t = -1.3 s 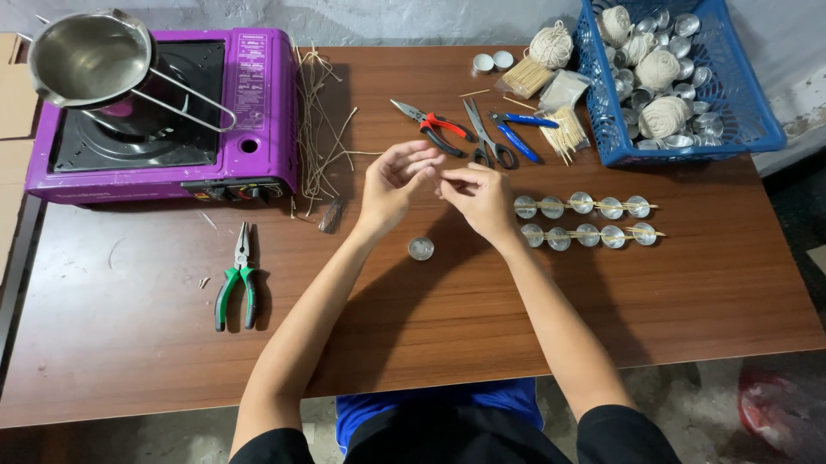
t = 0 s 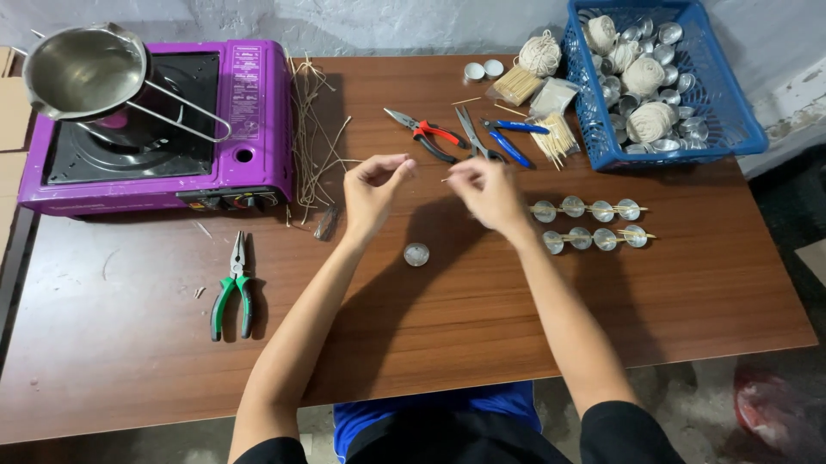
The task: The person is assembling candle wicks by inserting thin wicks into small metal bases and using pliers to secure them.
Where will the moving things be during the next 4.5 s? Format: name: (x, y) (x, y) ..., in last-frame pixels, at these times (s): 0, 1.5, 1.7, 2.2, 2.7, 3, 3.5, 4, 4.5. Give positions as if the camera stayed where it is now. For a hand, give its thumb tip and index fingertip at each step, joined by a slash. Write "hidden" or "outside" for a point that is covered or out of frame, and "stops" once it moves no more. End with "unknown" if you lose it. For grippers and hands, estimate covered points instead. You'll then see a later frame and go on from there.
blue-handled cutters: (508, 135) (518, 143) (530, 128) (444, 195) (438, 195) (436, 188) (430, 186) (442, 178) (438, 184)
thin wick with metal base: (410, 165) (408, 169) (403, 171) (408, 153) (409, 154) (407, 151) (405, 152) (407, 157) (388, 160)
left hand: (417, 164)/(409, 155) (410, 158)/(408, 148) (409, 157)/(406, 148) (406, 160)/(405, 149) (408, 161)/(405, 149) (408, 159)/(405, 148) (405, 158)/(402, 146) (413, 170)/(410, 160) (395, 175)/(389, 163)
right hand: (450, 177)/(449, 170) (510, 175)/(540, 140) (516, 149)/(538, 136) (451, 195)/(428, 205) (442, 192)/(423, 205) (437, 181)/(430, 202) (432, 181)/(428, 204) (432, 178)/(444, 209) (433, 191)/(442, 193)

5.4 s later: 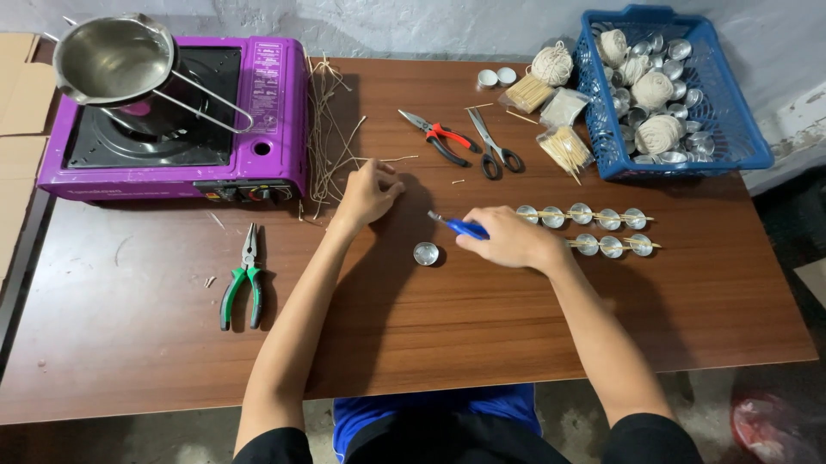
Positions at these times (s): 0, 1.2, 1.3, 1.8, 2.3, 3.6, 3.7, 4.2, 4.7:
blue-handled cutters: (462, 227) (525, 139) (523, 139) (532, 144) stops
left hand: (401, 184)/(392, 172) (397, 200)/(380, 181) (398, 199)/(381, 180) (396, 190)/(380, 179) (396, 187)/(386, 174) (438, 190)/(439, 180) (442, 189)/(446, 184) stops
right hand: (456, 238)/(464, 229) (516, 154)/(543, 139) (514, 152)/(539, 135) (464, 206)/(466, 199) (462, 213)/(470, 210) (581, 175)/(594, 173) (580, 183)/(594, 179) (575, 174)/(573, 176) (572, 184)/(582, 179)

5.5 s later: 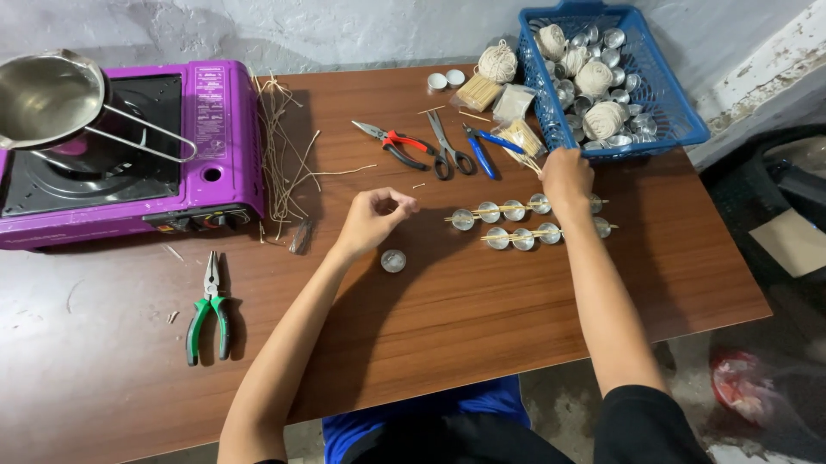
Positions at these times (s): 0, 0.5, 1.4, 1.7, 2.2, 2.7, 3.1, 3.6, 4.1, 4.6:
thin wooden stick: (536, 166) (536, 164) (411, 212) (410, 220) (407, 223) (411, 220) (406, 217) (405, 217) (406, 221) (401, 238)
left hand: (415, 207)/(417, 203) (414, 204)/(414, 203) (400, 215)/(402, 203) (392, 216)/(391, 207) (392, 220)/(391, 214) (391, 218)/(392, 213) (399, 222)/(399, 218) (403, 223)/(404, 214) (399, 225)/(399, 218) (394, 226)/(382, 231)
right hand: (542, 178)/(551, 175) (544, 175)/(548, 176) (412, 221)/(404, 213) (400, 226)/(396, 211) (399, 232)/(396, 222) (407, 221)/(404, 219) (410, 220)/(404, 210) (408, 221)/(401, 216) (410, 224)/(402, 218) (408, 240)/(401, 236)

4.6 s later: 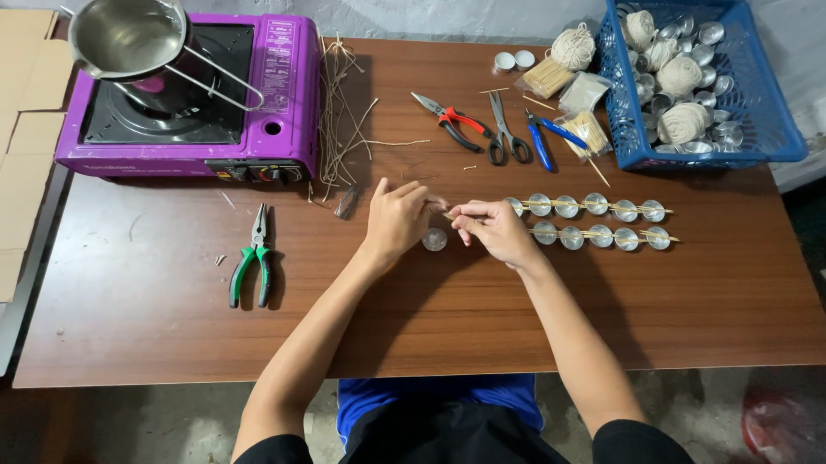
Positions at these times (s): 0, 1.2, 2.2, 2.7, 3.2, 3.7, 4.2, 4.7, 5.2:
thin wooden stick: (449, 215) (462, 203) (460, 202) (455, 216) (457, 215) (459, 206) (460, 209) (457, 219) (454, 216)
left hand: (444, 203)/(431, 206) (455, 207)/(454, 199) (442, 212)/(438, 212) (445, 209)/(441, 204) (436, 211)/(434, 213) (450, 206)/(444, 202) (451, 205)/(450, 204) stops
right hand: (456, 219)/(449, 214) (468, 205)/(459, 201) (465, 202)/(456, 198) (461, 217)/(455, 217) (460, 218)/(454, 216) (463, 204)/(455, 201) (466, 210)/(457, 210) (459, 217)/(449, 214) (446, 214)/(445, 213)

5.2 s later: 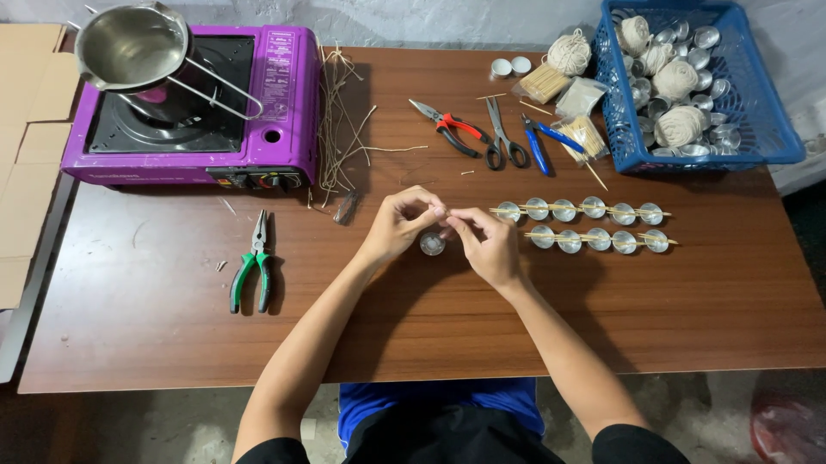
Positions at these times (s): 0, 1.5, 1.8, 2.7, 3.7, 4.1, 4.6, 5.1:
red and black pliers: (447, 122) (447, 122) (447, 122) (447, 124) (450, 208) stops
thin wick with metal base: (445, 215) (440, 213) (443, 213) (401, 176) (414, 181) (416, 184) (422, 183) (423, 183)
thin wooden stick: (450, 219) (445, 217) (447, 217) (400, 179) (409, 185) (410, 188) stops
left hand: (447, 210)/(447, 210) (439, 205)/(441, 205) (439, 203)/(442, 204) (396, 177)/(404, 173) (410, 185)/(419, 179) (413, 186)/(419, 181) stops
right hand: (443, 217)/(441, 216) (440, 222)/(441, 217) (442, 218)/(441, 215) (450, 145)/(467, 128) (462, 228)/(464, 224) (462, 230)/(466, 222) (457, 227)/(469, 233) (455, 228)/(470, 235)

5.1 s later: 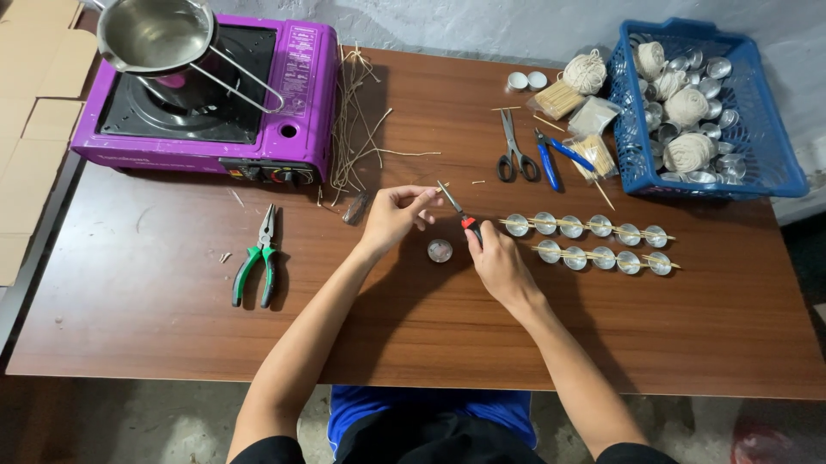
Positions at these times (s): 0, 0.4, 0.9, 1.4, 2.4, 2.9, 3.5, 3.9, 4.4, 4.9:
blue-handled cutters: (554, 151) (554, 151) (554, 151) (554, 151) (554, 151) (554, 151) (554, 151) (549, 145) (555, 138) (477, 209)
red and black pliers: (469, 223) (467, 222) (468, 221) (470, 222) (470, 218) (485, 136) (464, 123) stops
thin wick with metal base: (439, 189) (441, 192) (441, 188) (442, 187) (436, 183) (419, 171) (435, 182) (432, 175) (433, 178) (443, 184)
thin wooden stick: (431, 193) (433, 196) (434, 192) (434, 191) (430, 187) (415, 174) (432, 186) (431, 182) (437, 191) (449, 199)
left hand: (434, 192)/(439, 188) (443, 196)/(441, 186) (441, 194)/(435, 182) (442, 191)/(437, 178) (434, 187)/(431, 173) (411, 174)/(416, 158) (429, 188)/(437, 181) (431, 181)/(434, 179) (441, 189)/(437, 181) (450, 196)/(450, 188)
right hand: (467, 236)/(481, 244) (468, 235)/(478, 246) (467, 235)/(475, 238) (467, 236)/(477, 240) (465, 231)/(475, 230) (483, 149)/(498, 146) (472, 138)/(484, 127) (544, 171)/(570, 147) (554, 151)/(559, 147) (465, 221)/(478, 190)

